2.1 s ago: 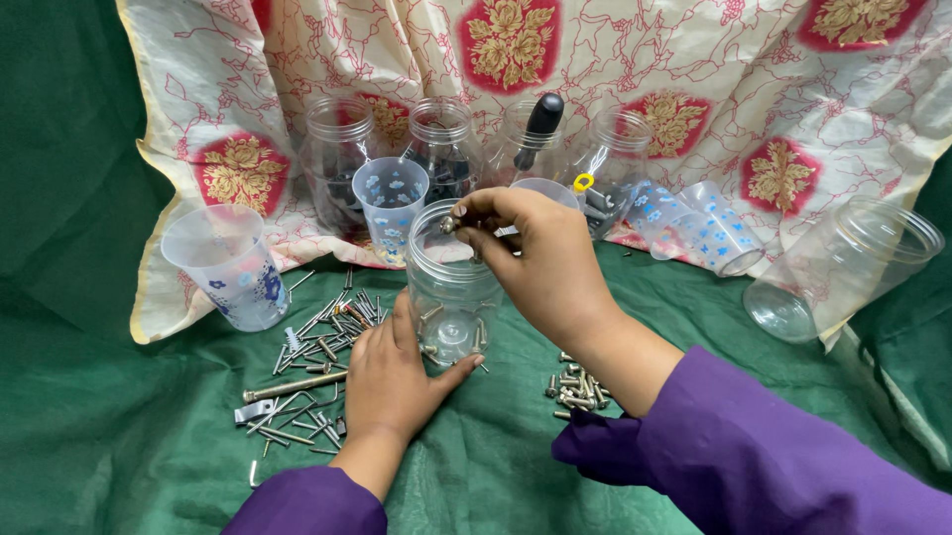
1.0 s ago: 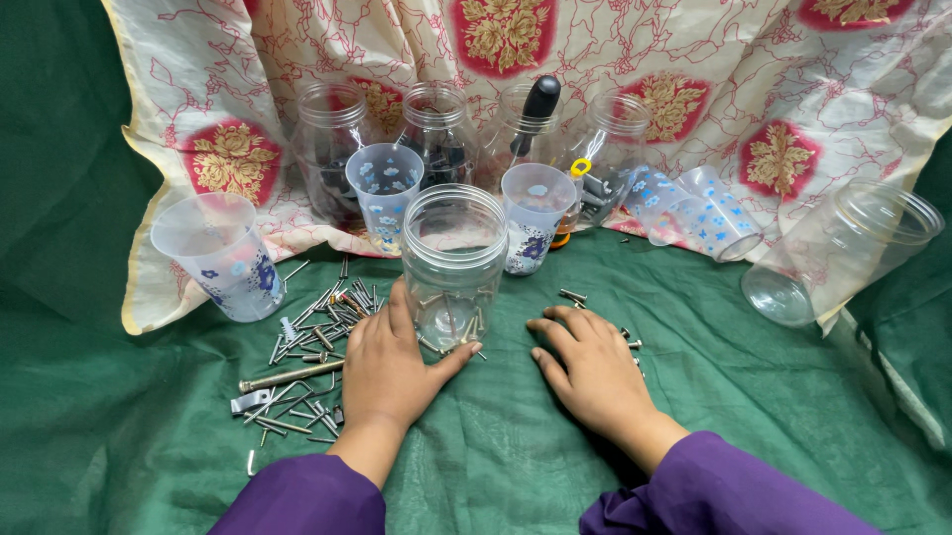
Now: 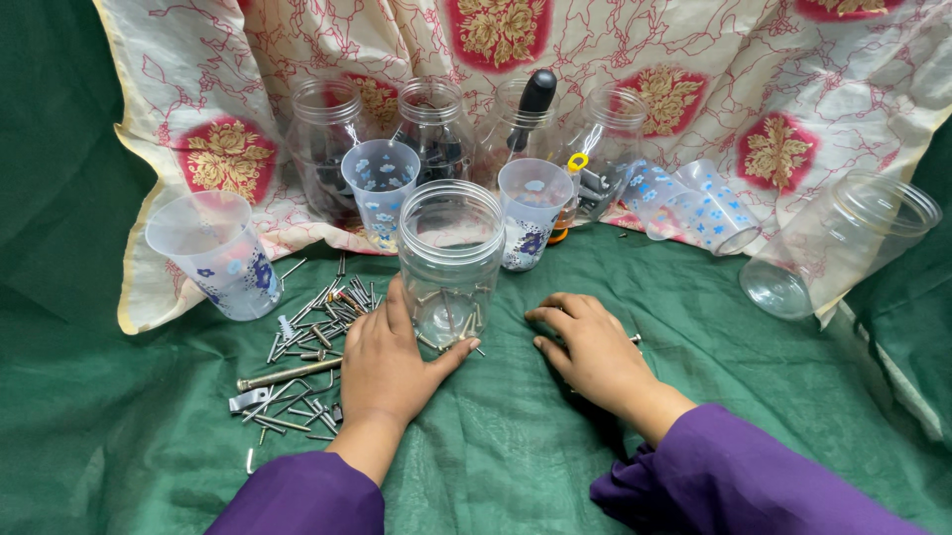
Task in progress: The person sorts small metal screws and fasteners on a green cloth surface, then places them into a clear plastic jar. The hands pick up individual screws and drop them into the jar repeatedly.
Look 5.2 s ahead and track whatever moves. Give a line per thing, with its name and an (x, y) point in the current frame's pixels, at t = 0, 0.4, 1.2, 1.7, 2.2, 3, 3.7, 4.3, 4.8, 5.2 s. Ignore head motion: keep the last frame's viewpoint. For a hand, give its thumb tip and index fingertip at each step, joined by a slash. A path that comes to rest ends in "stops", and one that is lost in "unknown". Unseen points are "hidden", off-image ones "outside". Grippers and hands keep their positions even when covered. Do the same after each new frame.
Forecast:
small metal screws: hidden (536, 332) (545, 289) (481, 193) hidden hidden hidden hidden hidden hidden
right hand: (540, 344)/(532, 316) (545, 337)/(528, 324) (558, 301)/(540, 285) (479, 205)/(469, 183) (475, 234)/(465, 189) (549, 352)/(548, 329) (573, 353)/(550, 330) (581, 355)/(561, 342) (581, 356)/(568, 347) (577, 346)/(569, 342)

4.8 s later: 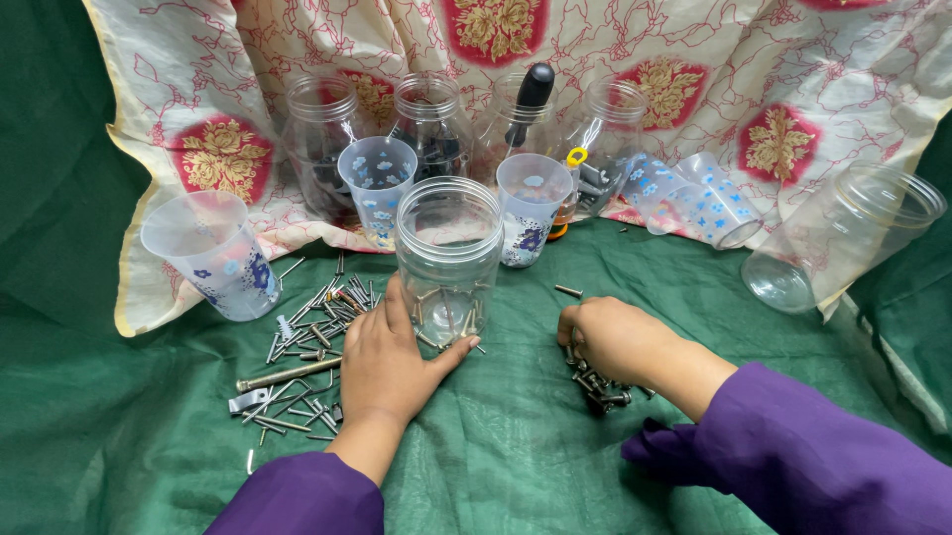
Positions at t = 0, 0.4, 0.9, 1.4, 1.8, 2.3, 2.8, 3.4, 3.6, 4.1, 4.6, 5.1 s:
small metal screws: (571, 342) (565, 341) (559, 209) (475, 228) hidden hidden hidden hidden hidden hidden hidden hidden
small metal screws: hidden hidden hidden hidden hidden hidden hidden (554, 318) (544, 262) (473, 204) hidden hidden
right hand: (581, 351)/(567, 343) (577, 342)/(569, 338) (538, 208)/(544, 212) (459, 217)/(468, 196) (504, 247)/(509, 199) (548, 372)/(544, 336) (557, 349)/(561, 338) (564, 330)/(537, 315) (556, 267)/(546, 253) (488, 210)/(477, 188) (496, 234)/(484, 197) (551, 357)/(553, 319)

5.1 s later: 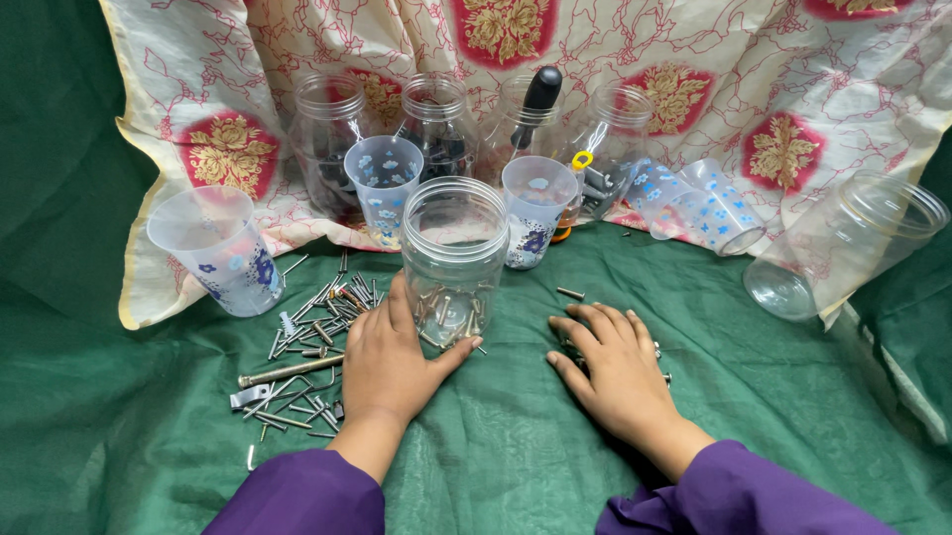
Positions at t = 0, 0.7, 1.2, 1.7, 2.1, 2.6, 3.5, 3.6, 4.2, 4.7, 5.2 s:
small metal screws: hidden (583, 332) (578, 329) (561, 278) (493, 202) hidden hidden hidden hidden hidden hidden
small metal screws: hidden hidden hidden hidden hidden hidden hidden hidden (590, 328) (566, 291) (497, 213)
right hand: (552, 357)/(555, 319) (577, 341)/(586, 326) (584, 335)/(576, 321) (573, 284)/(570, 268) (514, 207)/(506, 183) (496, 228)/(473, 192) (578, 358)/(576, 334) (577, 357)/(576, 335) (583, 339)/(588, 326) (571, 290)/(574, 283) (494, 207)/(491, 203)

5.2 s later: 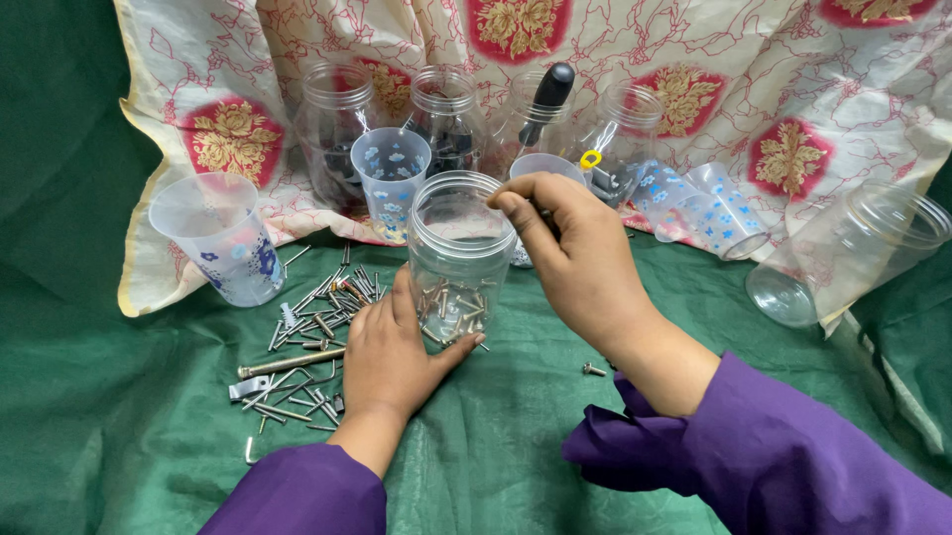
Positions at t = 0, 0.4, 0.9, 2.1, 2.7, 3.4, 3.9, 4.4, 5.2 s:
small metal screws: hidden hidden hidden (608, 338) (612, 341) (602, 345) (601, 328) (557, 204) hidden
right hand: (505, 203)/(501, 198) (469, 218)/(472, 190) (470, 228)/(476, 155) (593, 345)/(606, 333) (601, 361)/(604, 333) (610, 361)/(591, 341) (595, 343)/(582, 330) (555, 208)/(549, 185) (503, 211)/(482, 180)

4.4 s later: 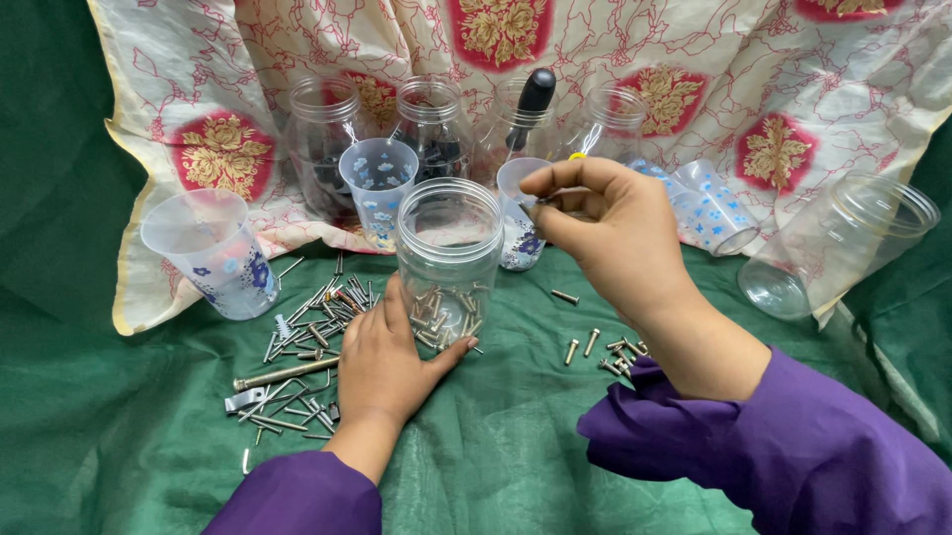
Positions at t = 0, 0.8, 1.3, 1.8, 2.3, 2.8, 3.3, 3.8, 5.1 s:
small metal screws: hidden hidden hidden (602, 337) (603, 316) (601, 315) (587, 322) (591, 325) (564, 224)
right hand: (537, 211)/(531, 189) (486, 215)/(463, 186) (543, 317)/(537, 288) (590, 345)/(592, 326) (610, 324)/(590, 307) (605, 324)/(583, 311) (591, 331)/(572, 316) (585, 340)/(575, 327) (543, 235)/(535, 217)

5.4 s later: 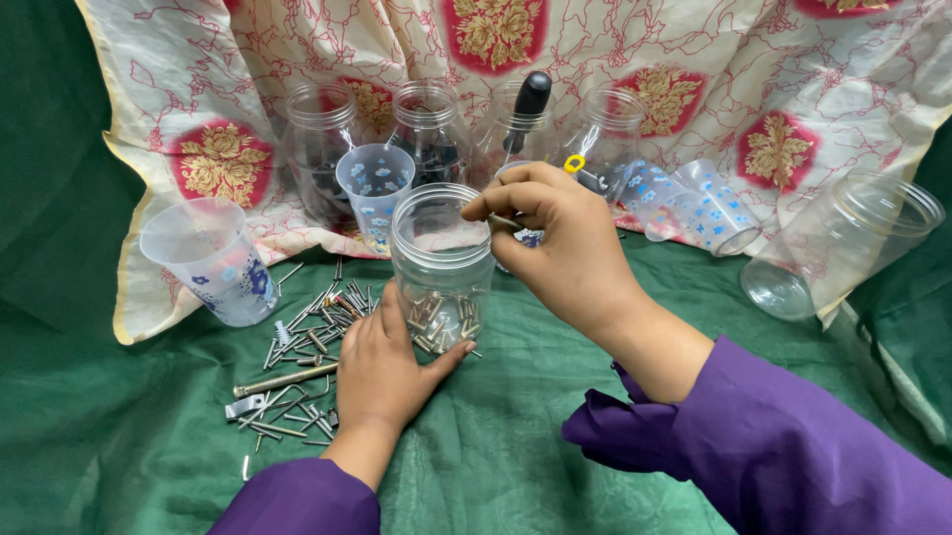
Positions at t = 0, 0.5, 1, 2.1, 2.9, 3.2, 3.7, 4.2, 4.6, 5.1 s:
clear plastic jar: (443, 269) (443, 269) (443, 269) (443, 269) (443, 269) (443, 269) (443, 269) (451, 261) (461, 246) (469, 248)
left hand: (468, 348)/(387, 279) (470, 350)/(387, 282) (468, 348)/(385, 283) (468, 348)/(383, 283) (464, 349)/(385, 283) (462, 350)/(384, 283) (463, 352)/(387, 280) (472, 340)/(394, 281) (497, 316)/(413, 272) (508, 319)/(421, 275)
right hand: (493, 231)/(470, 207) (455, 244)/(429, 223) (532, 272)/(527, 235) (584, 320)/(585, 290) (615, 337)/(605, 309) (605, 343)/(621, 319) (643, 353)/(626, 321) (651, 354)/(639, 327) (650, 345)/(635, 331) (624, 343)/(613, 325)

